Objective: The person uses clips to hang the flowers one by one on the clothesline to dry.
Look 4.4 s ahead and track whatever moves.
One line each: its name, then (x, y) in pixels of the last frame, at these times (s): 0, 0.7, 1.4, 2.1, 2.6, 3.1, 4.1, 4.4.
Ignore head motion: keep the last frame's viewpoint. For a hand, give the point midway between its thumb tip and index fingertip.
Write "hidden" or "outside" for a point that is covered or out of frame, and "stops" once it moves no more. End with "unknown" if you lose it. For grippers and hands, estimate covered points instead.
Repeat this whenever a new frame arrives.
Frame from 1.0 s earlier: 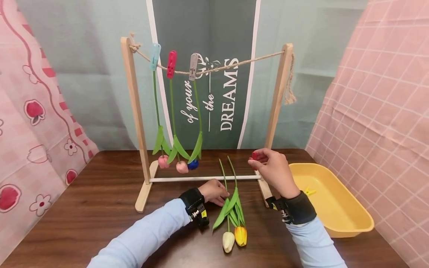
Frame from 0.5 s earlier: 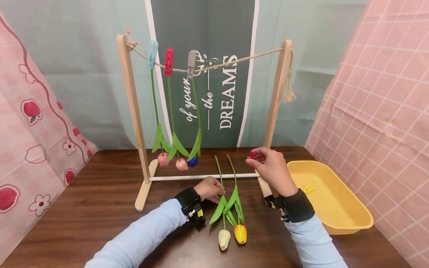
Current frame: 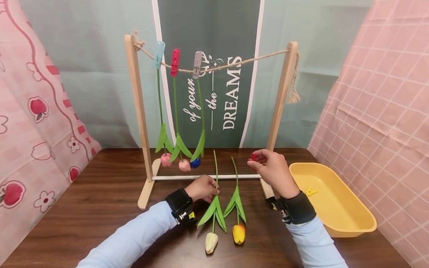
white tulip: (216, 200) (212, 196) (218, 176) (222, 148) (221, 135) (222, 131) stops
red clothespin: (255, 157) (254, 155) (256, 135) (251, 108) (241, 81) (227, 59) (219, 61) (218, 63)
left hand: (223, 195) (218, 187) (227, 170) (231, 142) (230, 130) (230, 126) stops
right hand: (256, 161) (255, 159) (260, 132) (255, 104) (246, 74) (232, 48) (224, 48) (222, 52)

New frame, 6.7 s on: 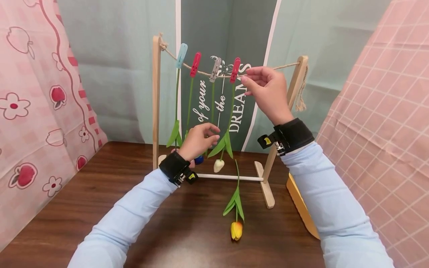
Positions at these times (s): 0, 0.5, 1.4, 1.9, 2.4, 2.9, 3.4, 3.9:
left hand: (223, 135) (223, 140) (222, 155) (221, 168) (218, 176) (216, 183) (214, 189) (212, 192)
right hand: (248, 74) (249, 91) (251, 119) (254, 134) (253, 149) (254, 159) (262, 166) (283, 167)

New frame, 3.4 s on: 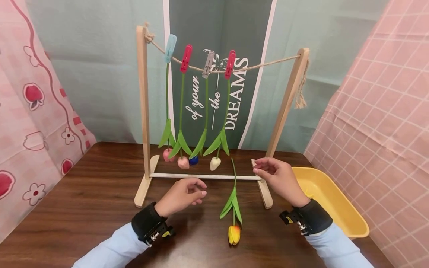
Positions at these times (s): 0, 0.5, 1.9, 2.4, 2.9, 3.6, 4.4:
yellow clothespin: hidden (307, 196) (307, 196) (307, 196) (306, 195) (306, 196) (310, 186)
right hand: (260, 168) (282, 168) (318, 190) (315, 191) (311, 194) (311, 194) (313, 183)

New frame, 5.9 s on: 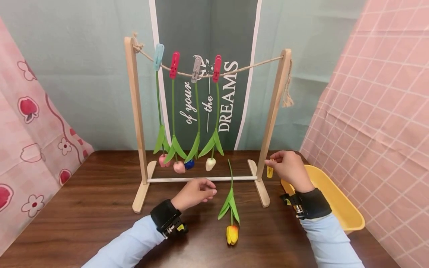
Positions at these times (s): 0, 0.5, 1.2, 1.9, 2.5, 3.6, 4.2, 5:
yellow-orange tulip: (231, 196) (231, 196) (231, 196) (232, 197) (232, 190) (239, 168) (240, 153) (239, 136)
yellow clothespin: (270, 170) (259, 169) (251, 169) (252, 167) (253, 164) (256, 152) (265, 133) (264, 105)
left hand: (220, 192) (227, 191) (236, 192) (238, 194) (238, 185) (246, 167) (246, 156) (245, 140)
right hand: (275, 162) (262, 160) (255, 161) (256, 160) (258, 157) (265, 144) (277, 124) (276, 93)

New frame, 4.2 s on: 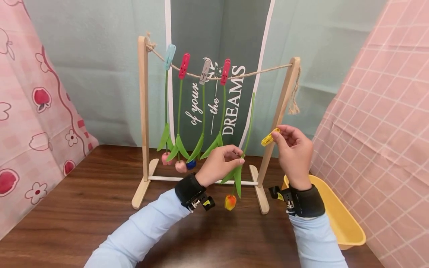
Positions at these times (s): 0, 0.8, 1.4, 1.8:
yellow-orange tulip: (243, 156) (243, 139) (244, 135) (243, 134)
yellow clothespin: (269, 138) (270, 110) (268, 76) (260, 66)
left hand: (248, 160) (248, 144) (249, 140) (248, 139)
right hand: (282, 130) (282, 99) (279, 61) (272, 49)

